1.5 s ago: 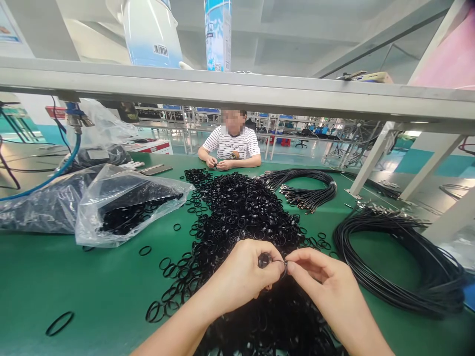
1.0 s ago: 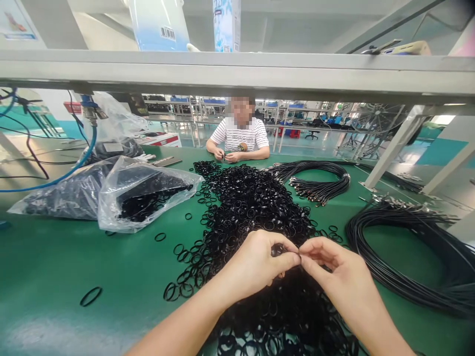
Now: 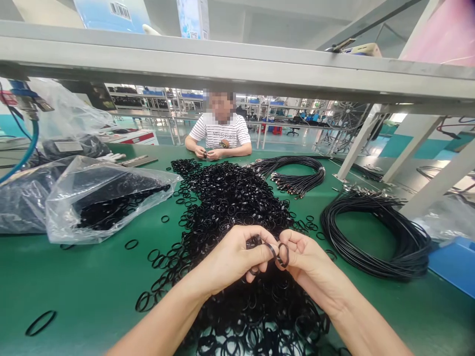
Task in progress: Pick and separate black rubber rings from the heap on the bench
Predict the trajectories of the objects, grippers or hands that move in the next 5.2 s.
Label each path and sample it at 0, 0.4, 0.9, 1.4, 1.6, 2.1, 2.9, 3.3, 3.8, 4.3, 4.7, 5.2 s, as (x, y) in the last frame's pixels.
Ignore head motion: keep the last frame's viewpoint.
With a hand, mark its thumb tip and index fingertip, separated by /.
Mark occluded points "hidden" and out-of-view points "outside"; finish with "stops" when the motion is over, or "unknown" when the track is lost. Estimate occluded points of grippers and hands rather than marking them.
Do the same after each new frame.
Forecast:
bunch of black rubber rings: (254, 244) (256, 245) (246, 239) (246, 238) (251, 241) (246, 237) (253, 244) (256, 248) (250, 243) (257, 253) (249, 243) (243, 249)
black rubber ring: hidden hidden hidden hidden hidden hidden hidden hidden hidden hidden (280, 245) (286, 236)
left hand: (276, 249)/(278, 254) (271, 247)/(277, 254) (265, 240)/(266, 250) (269, 237)/(267, 249) (274, 242)/(270, 254) (274, 237)/(266, 241) (275, 238)/(275, 236) (281, 261)/(279, 233) (279, 243)/(273, 245) (284, 264)/(276, 237) (277, 240)/(275, 247) (266, 225)/(265, 238)
right hand: (276, 249)/(287, 248) (274, 244)/(285, 247) (299, 220)/(304, 225) (274, 245)/(271, 240) (275, 244)/(273, 250) (290, 237)/(279, 234) (286, 239)/(286, 250) (285, 244)/(271, 231) (284, 236)/(278, 241) (279, 246)/(266, 242) (280, 240)/(273, 236) (286, 232)/(283, 230)

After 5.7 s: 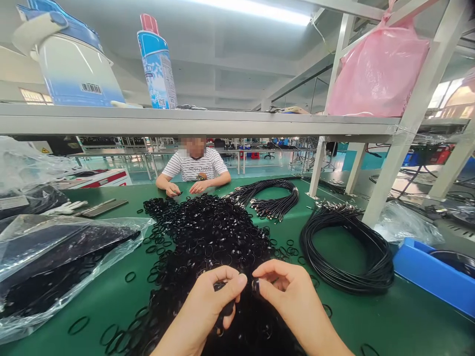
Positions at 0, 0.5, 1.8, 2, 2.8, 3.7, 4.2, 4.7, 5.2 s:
bunch of black rubber rings: (224, 300) (225, 303) (225, 296) (225, 296) (227, 301) (225, 286) (227, 289) (230, 290) (225, 286)
left hand: (250, 272)/(242, 292) (249, 276)/(240, 298) (251, 278)/(247, 290) (249, 275)/(245, 297) (246, 263)/(255, 279) (249, 271)/(246, 288) (250, 271)/(245, 293) (258, 279)/(252, 295) (249, 275)/(245, 291)
right hand: (259, 282)/(252, 280) (259, 282)/(247, 285) (258, 284)/(256, 279) (258, 281)/(257, 277) (254, 283)/(250, 290) (254, 282)/(252, 277) (255, 280)/(254, 274) (256, 283)/(258, 279) (254, 280)/(253, 278)

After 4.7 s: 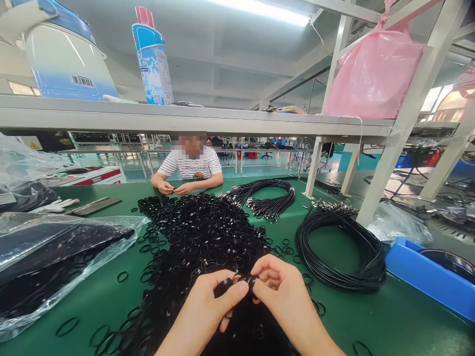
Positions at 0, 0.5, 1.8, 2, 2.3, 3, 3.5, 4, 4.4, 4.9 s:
bunch of black rubber rings: (223, 290) (219, 286) (230, 290) (230, 293) (229, 290) (220, 289) (222, 288) (230, 308) (229, 300) (228, 295)
left hand: (252, 278)/(246, 295) (243, 275)/(239, 291) (255, 289)/(249, 296) (252, 289)/(248, 298) (252, 288)/(240, 302) (243, 283)/(245, 280) (248, 278)/(244, 291) (246, 266)/(251, 301) (245, 272)/(240, 296) (244, 274)/(249, 277)
right hand: (251, 283)/(252, 278) (248, 279)/(247, 278) (250, 282)/(248, 269) (252, 284)/(245, 273) (269, 271)/(254, 263) (265, 267)/(253, 269) (261, 272)/(250, 280) (242, 301)/(232, 290) (252, 282)/(246, 281) (250, 288)/(245, 280)

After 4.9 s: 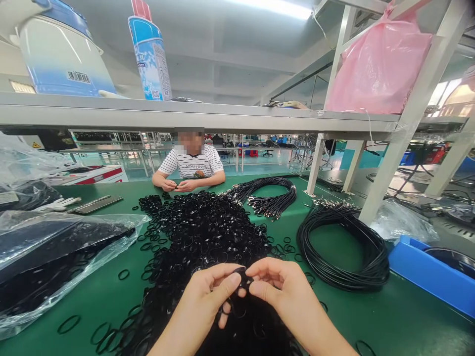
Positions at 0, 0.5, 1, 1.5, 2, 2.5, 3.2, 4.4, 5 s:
bunch of black rubber rings: (229, 294) (213, 272) (218, 292) (223, 283) (230, 288) (233, 290) (231, 291) (230, 302) (229, 312)
left hand: (245, 272)/(249, 275) (226, 257)/(222, 241) (243, 275)/(241, 260) (234, 261)/(237, 270) (241, 269)/(242, 274) (244, 270)/(245, 277) (244, 270)/(242, 278) (240, 290)/(245, 276) (242, 268)/(250, 289)
right hand: (251, 287)/(245, 279) (257, 274)/(253, 266) (252, 276)/(247, 269) (261, 270)/(255, 270) (260, 271)/(254, 273) (248, 285)/(243, 290) (253, 272)/(253, 283) (248, 288)/(238, 294) (241, 302)/(234, 310)

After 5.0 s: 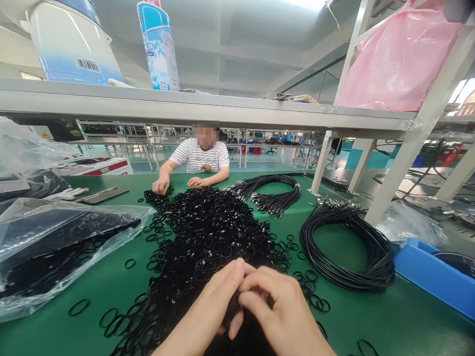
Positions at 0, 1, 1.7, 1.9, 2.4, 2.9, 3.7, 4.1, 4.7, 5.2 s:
bunch of black rubber rings: (234, 305) (235, 311) (228, 265) (229, 267) (230, 270) (232, 273) (229, 269) (230, 269) (232, 272) (236, 279)
black rubber ring: hidden hidden (267, 270) (270, 274) (269, 275) (265, 277) (266, 287) hidden hidden hidden
left hand: (248, 263)/(254, 284) (255, 265)/(261, 292) (239, 257)/(241, 276) (241, 260)/(245, 266) (247, 263)/(246, 274) (251, 268)/(248, 281) (246, 263)/(240, 284) (246, 264)/(244, 283) (250, 265)/(246, 283) (247, 275)/(250, 276)
right hand: (245, 296)/(239, 303) (244, 290)/(240, 299) (260, 267)/(262, 273) (264, 266)/(263, 269) (265, 267)/(259, 266) (258, 270)/(261, 275) (275, 280)/(259, 287) (260, 278)/(253, 265) (256, 280)/(254, 272) (259, 275)/(265, 273)

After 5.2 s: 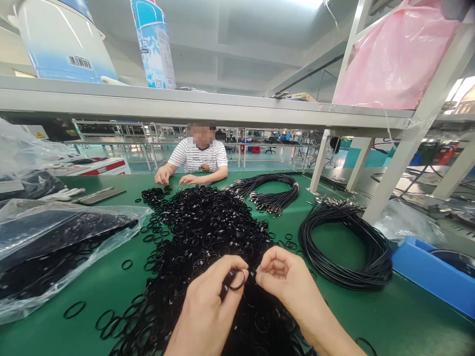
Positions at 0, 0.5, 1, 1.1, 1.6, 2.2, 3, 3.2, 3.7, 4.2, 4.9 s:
bunch of black rubber rings: (233, 279) (233, 282) (228, 275) (229, 274) (239, 283) (241, 278) (239, 280) (242, 288) (242, 289) (243, 290) (235, 280)
left hand: (245, 275)/(248, 276) (247, 279)/(249, 293) (246, 274)/(243, 288) (249, 272)/(248, 278) (256, 286)/(260, 285) (248, 273)/(258, 272) (247, 268)/(247, 265) (253, 276)/(253, 284) (253, 276)/(251, 289) (257, 277)/(253, 294) (246, 268)/(242, 282)
right hand: (257, 275)/(263, 273) (256, 280)/(261, 281) (280, 262)/(275, 263) (277, 264)/(268, 267) (262, 268)/(256, 277) (255, 280)/(252, 291) (262, 264)/(262, 276) (261, 269)/(259, 279) (260, 274)/(257, 278) (253, 274)/(252, 280) (278, 258)/(275, 267)

